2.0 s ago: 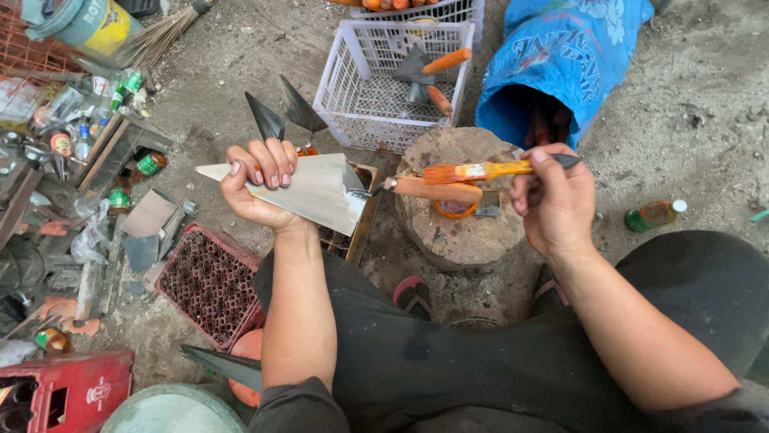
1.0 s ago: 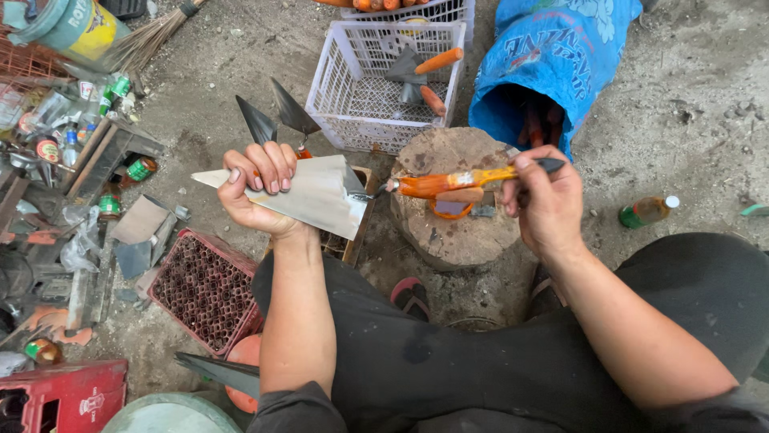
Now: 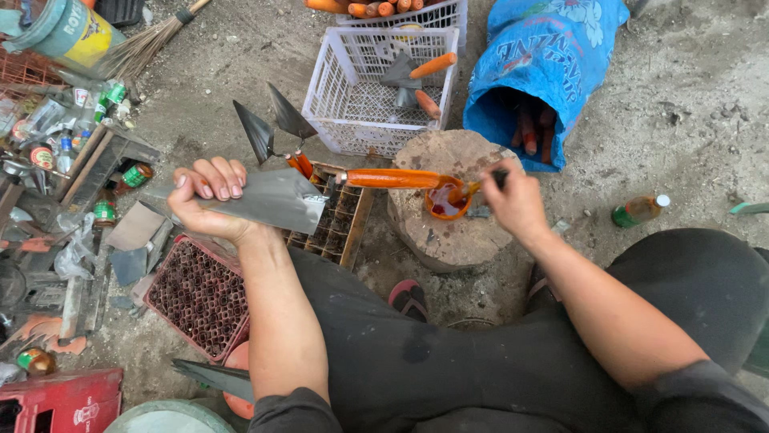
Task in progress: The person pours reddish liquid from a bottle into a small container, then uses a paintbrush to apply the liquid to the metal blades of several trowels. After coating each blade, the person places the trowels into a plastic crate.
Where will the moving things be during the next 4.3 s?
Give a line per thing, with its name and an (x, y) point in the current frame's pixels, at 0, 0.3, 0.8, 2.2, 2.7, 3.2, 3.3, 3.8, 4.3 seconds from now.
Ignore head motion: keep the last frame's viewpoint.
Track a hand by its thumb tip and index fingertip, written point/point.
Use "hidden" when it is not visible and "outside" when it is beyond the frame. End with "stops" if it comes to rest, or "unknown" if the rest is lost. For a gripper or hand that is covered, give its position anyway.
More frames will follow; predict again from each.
yellow-handled paintbrush: (473, 188) (490, 170) (455, 175) (500, 175) (507, 166) (507, 159) (481, 175) (489, 181) (472, 187)
pointed steel trowel with wooden handle: (303, 198) (306, 199) (341, 195) (313, 193) (312, 164) (309, 169) (316, 173) (305, 179) (287, 205)
left hand: (180, 178)/(203, 194) (165, 178)/(208, 192) (220, 155)/(255, 179) (182, 166)/(213, 184) (166, 156)/(206, 124) (169, 168)/(216, 168) (183, 169)/(230, 173) (164, 188)/(212, 191) (128, 207)/(176, 200)
right hand: (485, 173)/(491, 175) (506, 162)/(509, 164) (487, 171)/(485, 170) (525, 169)/(524, 171) (530, 161)/(528, 163) (549, 146)/(543, 149) (519, 157)/(514, 162) (510, 164)/(509, 167) (485, 175)/(491, 176)

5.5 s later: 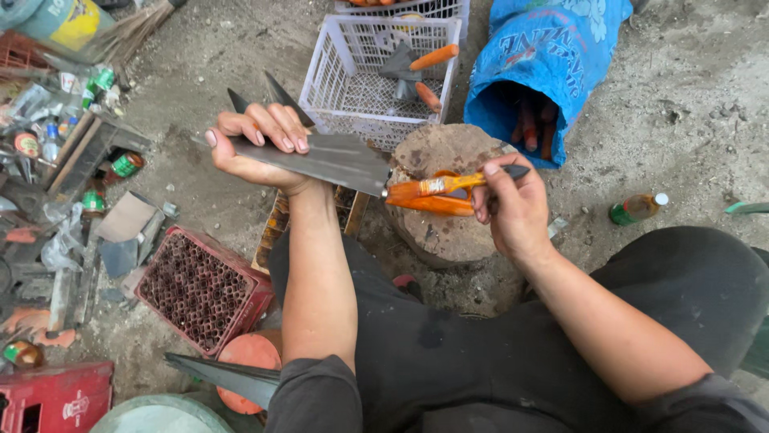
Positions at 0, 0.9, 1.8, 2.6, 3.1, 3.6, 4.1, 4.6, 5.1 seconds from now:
yellow-handled paintbrush: (459, 183) (497, 162) (473, 169) (497, 183) (484, 182) (495, 184) (505, 168) (523, 170) (532, 170)
pointed steel trowel with wooden handle: (346, 166) (295, 181) (336, 161) (305, 168) (297, 165) (299, 159) (300, 156) (272, 137) (238, 135)
left hand: (204, 131)/(255, 139) (130, 175)/(179, 170) (189, 130)/(235, 139) (144, 162)/(188, 161) (144, 169)/(188, 167) (175, 172)/(214, 175) (212, 161)/(228, 137) (135, 156)/(140, 156) (166, 105)/(173, 114)
right hand: (492, 166)/(490, 169) (514, 147)/(515, 150) (507, 154)/(504, 159) (518, 172)/(518, 176) (512, 172)/(510, 174) (517, 183)/(518, 183) (521, 178)/(526, 172) (539, 175)/(542, 172) (552, 172)/(558, 175)

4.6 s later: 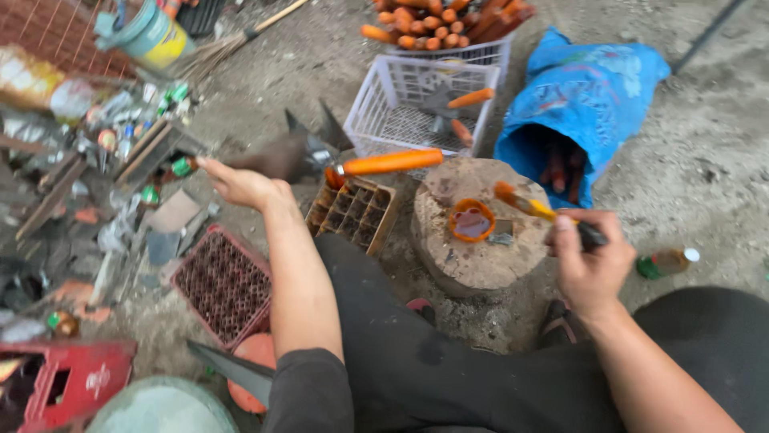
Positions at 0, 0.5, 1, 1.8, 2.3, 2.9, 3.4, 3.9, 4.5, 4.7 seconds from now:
yellow-handled paintbrush: (547, 213) (558, 215) (557, 209) (562, 205) (567, 203) (552, 200) (564, 149) (524, 157) (463, 214) (453, 227)
pointed steel trowel with wooden handle: (317, 159) (288, 153) (310, 153) (327, 162) (324, 146) (311, 151) (311, 151) (311, 151) hidden hidden
broad steel trowel with orange handle: (447, 103) (447, 103) (447, 103) (447, 103) (447, 103) (451, 105) (453, 95) (499, 71) (385, 147) (371, 169)
left hand: (201, 162)/(205, 164) (233, 123)/(238, 131) (293, 118)/(288, 125) (335, 125)/(317, 120) (328, 115)/(299, 102) (449, 90)/(449, 93) (458, 87)/(461, 87) (480, 163)/(455, 116) (260, 110)/(314, 101) (254, 112)/(293, 120)
right hand: (563, 220)/(566, 217) (577, 218)/(583, 222) (578, 208)/(582, 218) (581, 207)/(586, 215) (587, 205)/(590, 210) (572, 207)/(572, 203) (577, 164)/(574, 155) (533, 161)/(526, 157) (486, 200)/(466, 208) (471, 211)/(456, 217)

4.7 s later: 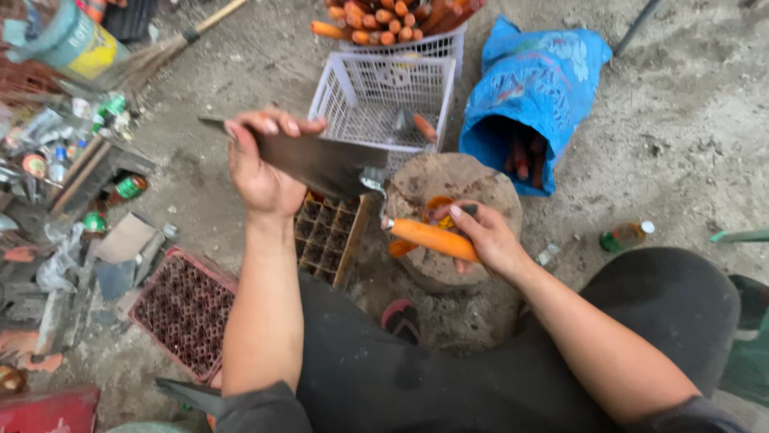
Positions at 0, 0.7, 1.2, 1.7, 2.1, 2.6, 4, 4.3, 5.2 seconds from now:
yellow-handled paintbrush: (440, 224) (458, 206) (500, 176) (470, 191) (471, 185) (488, 193) (466, 188) (478, 190) (489, 200)
broad steel trowel with orange handle: (353, 173) (293, 158) (333, 163) (348, 165) (348, 166) (315, 165) (347, 193) (346, 192) (329, 186)
left hand: (225, 124)/(269, 129) (167, 130)/(209, 125) (227, 129)/(267, 129) (243, 132)/(284, 131) (239, 133)/(279, 132) (183, 133)/(226, 130) (237, 146)/(268, 148) (234, 144)/(265, 152) (201, 129)/(234, 140)
right hand: (456, 206)/(441, 213) (466, 190)/(473, 191) (541, 160)/(521, 169) (508, 175)/(491, 182) (509, 171)/(493, 180) (520, 179)/(507, 186) (503, 185)/(486, 186) (513, 188)/(497, 188) (512, 189)/(498, 197)

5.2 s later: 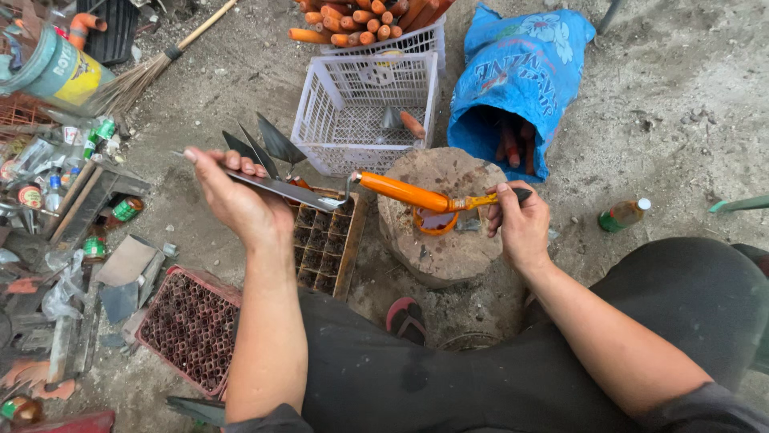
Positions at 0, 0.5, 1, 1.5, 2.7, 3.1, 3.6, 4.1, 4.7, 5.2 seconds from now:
yellow-handled paintbrush: (483, 200) (495, 194) (452, 184) (450, 190) (480, 191) (452, 190) (450, 200) (461, 196) (493, 191) (506, 177)
broad steel trowel with orange handle: (320, 200) (326, 178) (348, 174) (338, 177) (308, 186) (347, 185) (348, 183) (339, 182) (309, 183) (257, 171)
left hand: (186, 156)/(220, 163) (196, 144)/(234, 144) (225, 143)/(265, 148) (211, 146)/(249, 151) (181, 154)/(218, 157) (232, 149)/(267, 154) (234, 150)/(269, 154) (222, 154)/(258, 158) (172, 164)/(206, 165) (122, 160)/(164, 156)
right hand: (504, 187)/(492, 195) (518, 178)/(505, 187) (481, 178)/(466, 183) (479, 183)/(468, 186) (504, 174)/(494, 181) (483, 178)/(468, 184) (475, 190)/(466, 192) (487, 185)/(475, 191) (515, 176)/(504, 184) (534, 165)/(522, 169)

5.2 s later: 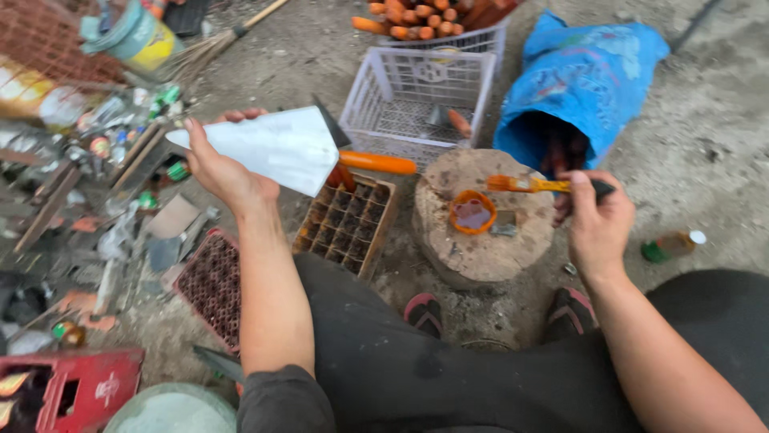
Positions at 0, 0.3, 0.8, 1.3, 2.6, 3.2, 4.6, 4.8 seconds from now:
yellow-handled paintbrush: (548, 185) (537, 195) (521, 199) (496, 203) (505, 208) (499, 199) (522, 158) (503, 156)
broad steel trowel with orange handle: (303, 150) (290, 152) (317, 153) (325, 153) (338, 127) (338, 127) hidden hidden
triangular steel trowel with reddish-brown handle: (446, 115) (446, 115) (446, 115) (446, 115) (446, 115) (412, 69) (351, 129) (371, 133)
left hand: (182, 125)/(219, 126) (215, 110)/(241, 114) (293, 123)/(303, 127) (309, 113)/(313, 117) (422, 115)/(414, 122) (397, 72)/(402, 73) (311, 126)/(320, 113) (334, 135)/(344, 124)
right hand: (580, 176)/(566, 179) (564, 183)/(552, 187) (544, 191)/(538, 195) (514, 195)/(508, 198) (527, 207)/(518, 208) (518, 192)/(512, 198) (565, 149)/(552, 153) (546, 146)/(531, 151)

